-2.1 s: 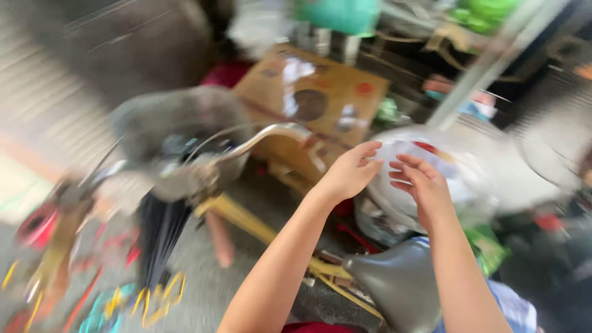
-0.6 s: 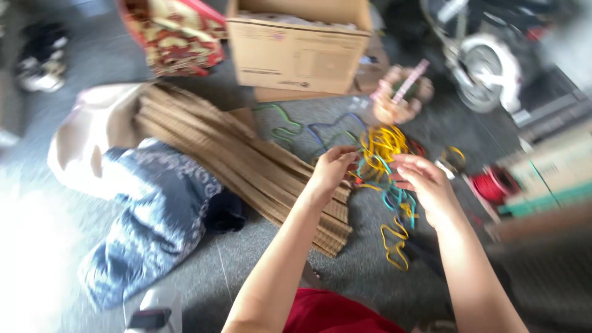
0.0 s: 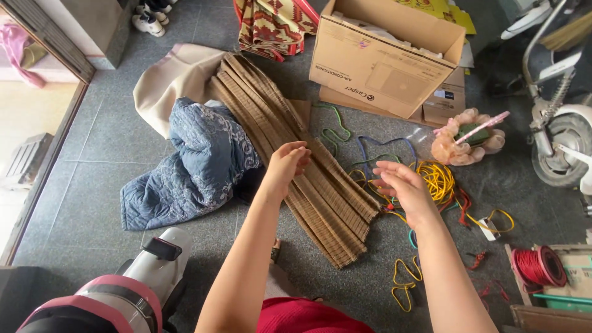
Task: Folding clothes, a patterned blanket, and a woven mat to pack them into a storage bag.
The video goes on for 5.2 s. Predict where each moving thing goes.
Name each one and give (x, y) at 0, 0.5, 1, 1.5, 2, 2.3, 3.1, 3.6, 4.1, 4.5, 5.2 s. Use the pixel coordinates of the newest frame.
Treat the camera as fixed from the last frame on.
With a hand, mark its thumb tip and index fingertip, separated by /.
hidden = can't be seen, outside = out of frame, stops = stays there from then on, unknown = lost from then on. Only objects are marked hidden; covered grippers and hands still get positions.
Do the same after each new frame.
dark navy cap: (248, 188) (248, 188) (248, 188) (248, 188) (256, 183) (264, 158) (381, 176) outside outside outside outside
left hand: (301, 147)/(305, 143) (240, 130)/(245, 130) (237, 176)/(242, 177) (247, 189)/(248, 190) (240, 195)/(242, 197) (242, 171)/(238, 180) (354, 163)/(350, 154) outside outside outside outside
right hand: (385, 174)/(378, 165) (309, 135)/(309, 134) (286, 168)/(287, 171) (273, 183)/(280, 184) (267, 181)/(270, 182) (281, 163)/(280, 163) (396, 214)/(409, 210) outside outside outside outside

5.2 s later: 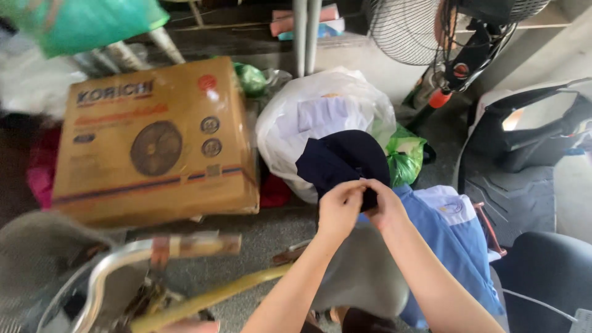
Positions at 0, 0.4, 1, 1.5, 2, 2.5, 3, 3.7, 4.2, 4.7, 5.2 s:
dark navy cap: (342, 165) (325, 134) (325, 99) (327, 107) (321, 103) (332, 96) stops
left hand: (357, 194)/(361, 185) (330, 140)/(307, 139) (331, 117)/(319, 98) (332, 125)/(335, 108) (345, 96)/(344, 91) (352, 113)/(343, 94) (404, 160)/(404, 146) outside outside outside outside
right hand: (365, 179)/(362, 182) (341, 144)/(338, 144) (333, 104)/(333, 107) (365, 107)/(368, 110) (362, 97)/(363, 102) (371, 117)/(375, 112) (421, 186)/(429, 173) outside outside outside outside

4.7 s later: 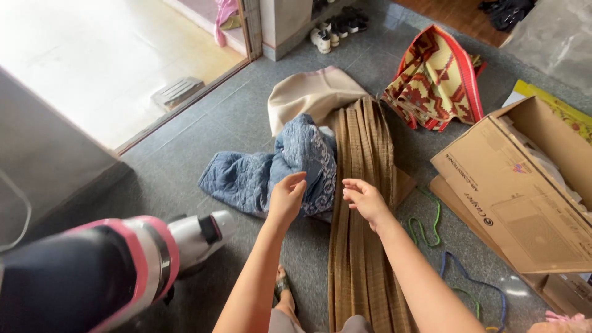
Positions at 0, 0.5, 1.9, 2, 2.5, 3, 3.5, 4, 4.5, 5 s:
left hand: (304, 182)/(304, 173) (239, 150)/(239, 143) outside outside outside outside unknown
right hand: (344, 190)/(342, 183) (275, 149)/(271, 147) outside outside outside outside unknown

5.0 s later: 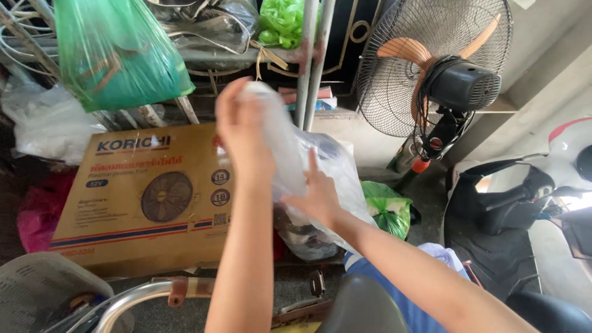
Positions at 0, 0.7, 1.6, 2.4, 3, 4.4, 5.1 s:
translucent white plastic bag of clothes: (310, 180) (314, 152) (339, 174) (331, 177) (331, 185) (325, 180) (326, 180)
left hand: (252, 99)/(242, 85) (328, 210)/(333, 216) (302, 180)/(303, 181) (286, 193)/(292, 191) (330, 129)/(333, 132) (318, 182)/(325, 181) (294, 166)/(298, 163)
right hand: (285, 203)/(313, 150) (350, 168)/(343, 167) (412, 212)/(405, 211) (362, 150)/(350, 137) (335, 222)/(330, 220) (382, 144)/(389, 132) (377, 195)/(368, 197)

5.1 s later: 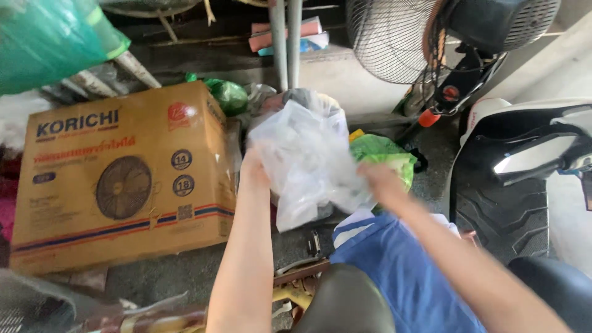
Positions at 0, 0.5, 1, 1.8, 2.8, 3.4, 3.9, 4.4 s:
translucent white plastic bag of clothes: (303, 159) (305, 158) (307, 152) (296, 148) (298, 152) (304, 146) stops
left hand: (267, 140)/(271, 137) (326, 138)/(349, 148) (301, 169)/(304, 177) (323, 151)/(326, 158) (253, 162)/(245, 140) (289, 129)/(289, 113) (296, 136)/(299, 121) (296, 138)/(298, 123)
right hand: (367, 173)/(357, 174) (332, 202)/(339, 185) (347, 175)/(338, 174) (341, 158)/(334, 130) (296, 151)/(306, 126) (292, 149)/(303, 125) (294, 146)/(298, 131) (292, 146)/(297, 131)

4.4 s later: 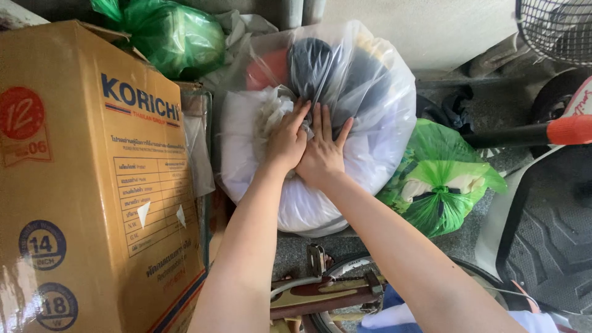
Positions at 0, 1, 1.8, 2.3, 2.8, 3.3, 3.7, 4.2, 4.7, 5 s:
translucent white plastic bag of clothes: (316, 128) (308, 145) (350, 111) stops
Korichi cardboard fan box: (92, 185) (92, 185) outside outside (5, 250) outside outside outside outside outside
left hand: (300, 130)/(307, 101) (222, 290)/(209, 267) outside outside/(86, 309) outside/(142, 301) outside/(161, 309) outside/(152, 325) outside/(115, 309) (89, 316)/(25, 303) (104, 308)/(42, 295)
right hand: (293, 149)/(303, 118) (270, 188)/(296, 148) outside outside/(34, 318) outside/(137, 329) outside outside outside outside/(196, 270) outside/(202, 262)

